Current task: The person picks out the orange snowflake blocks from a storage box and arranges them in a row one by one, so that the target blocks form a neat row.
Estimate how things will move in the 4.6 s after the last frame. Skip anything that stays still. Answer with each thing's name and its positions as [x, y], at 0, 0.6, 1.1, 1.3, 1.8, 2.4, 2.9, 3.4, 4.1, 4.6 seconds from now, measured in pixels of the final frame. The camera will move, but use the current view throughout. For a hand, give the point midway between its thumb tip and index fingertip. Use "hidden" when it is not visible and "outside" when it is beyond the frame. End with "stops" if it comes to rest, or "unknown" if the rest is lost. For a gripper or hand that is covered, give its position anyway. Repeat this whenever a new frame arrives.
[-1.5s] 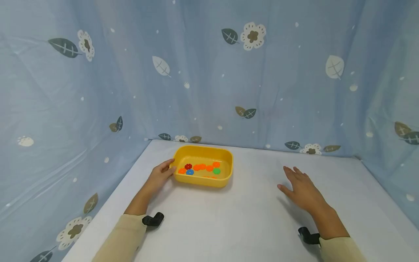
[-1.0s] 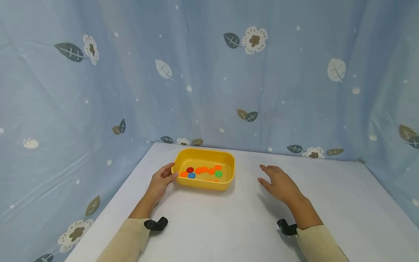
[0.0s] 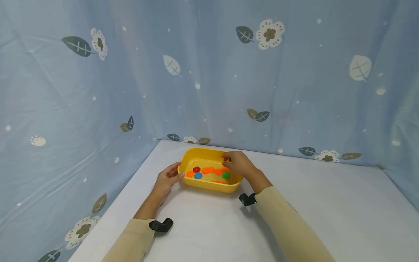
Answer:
orange snowflake block: [206, 171] [206, 171] [205, 170] [206, 169] [206, 170] [214, 166] [222, 160] [235, 160] [253, 166] [260, 174]
right hand: [220, 162] [203, 171] [203, 172] [203, 171] [206, 169] [214, 166] [222, 160] [236, 159] [254, 166] [261, 174]

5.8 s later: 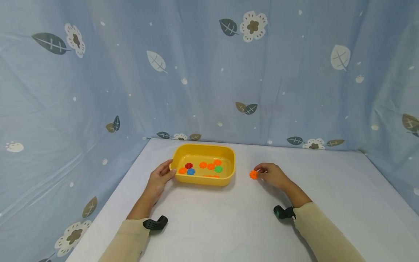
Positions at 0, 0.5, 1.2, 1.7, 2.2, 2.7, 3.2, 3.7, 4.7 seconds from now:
right hand: [255, 174] [255, 175] [245, 165] [228, 156] [214, 157] [208, 164] stops

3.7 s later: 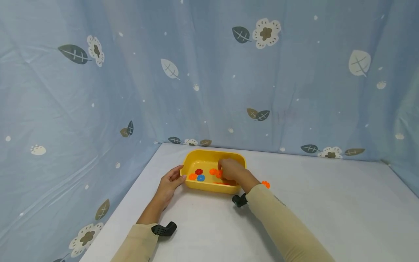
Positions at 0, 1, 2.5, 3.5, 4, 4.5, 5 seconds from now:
orange snowflake block: [219, 174] [221, 173] [242, 166] [263, 172] [271, 178] [275, 182] [276, 184]
right hand: [219, 175] [220, 173] [242, 164] [265, 171] [273, 177] [276, 181] [277, 184]

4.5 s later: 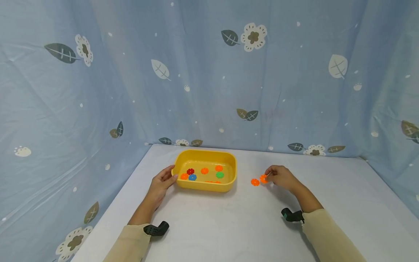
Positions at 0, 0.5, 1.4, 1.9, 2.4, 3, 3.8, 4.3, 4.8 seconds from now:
right hand: [265, 178] [266, 181] [267, 183] [267, 184] [266, 182] [260, 173] [249, 166] [242, 162] [233, 160]

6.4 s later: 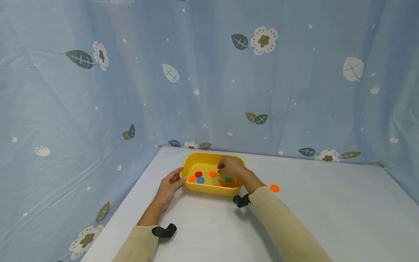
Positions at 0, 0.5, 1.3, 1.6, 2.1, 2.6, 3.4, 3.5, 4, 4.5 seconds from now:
orange snowflake block: [213, 174] [213, 174] [213, 174] [212, 174] [212, 174] [212, 173] [212, 165] [213, 164] [217, 161] [223, 160]
right hand: [217, 172] [213, 173] [210, 175] [211, 176] [210, 176] [210, 175] [213, 167] [213, 165] [217, 162] [224, 160]

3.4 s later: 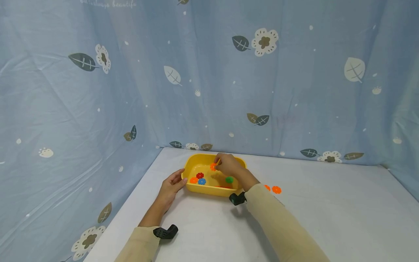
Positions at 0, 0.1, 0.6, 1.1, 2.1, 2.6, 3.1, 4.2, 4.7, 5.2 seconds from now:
orange snowflake block: [213, 167] [214, 165] [218, 162] [224, 161] [242, 164] [253, 167] [264, 168] [281, 179] [286, 184] [287, 188]
right hand: [214, 168] [214, 167] [218, 163] [225, 161] [244, 164] [255, 166] [267, 168] [283, 180] [289, 186] [291, 189]

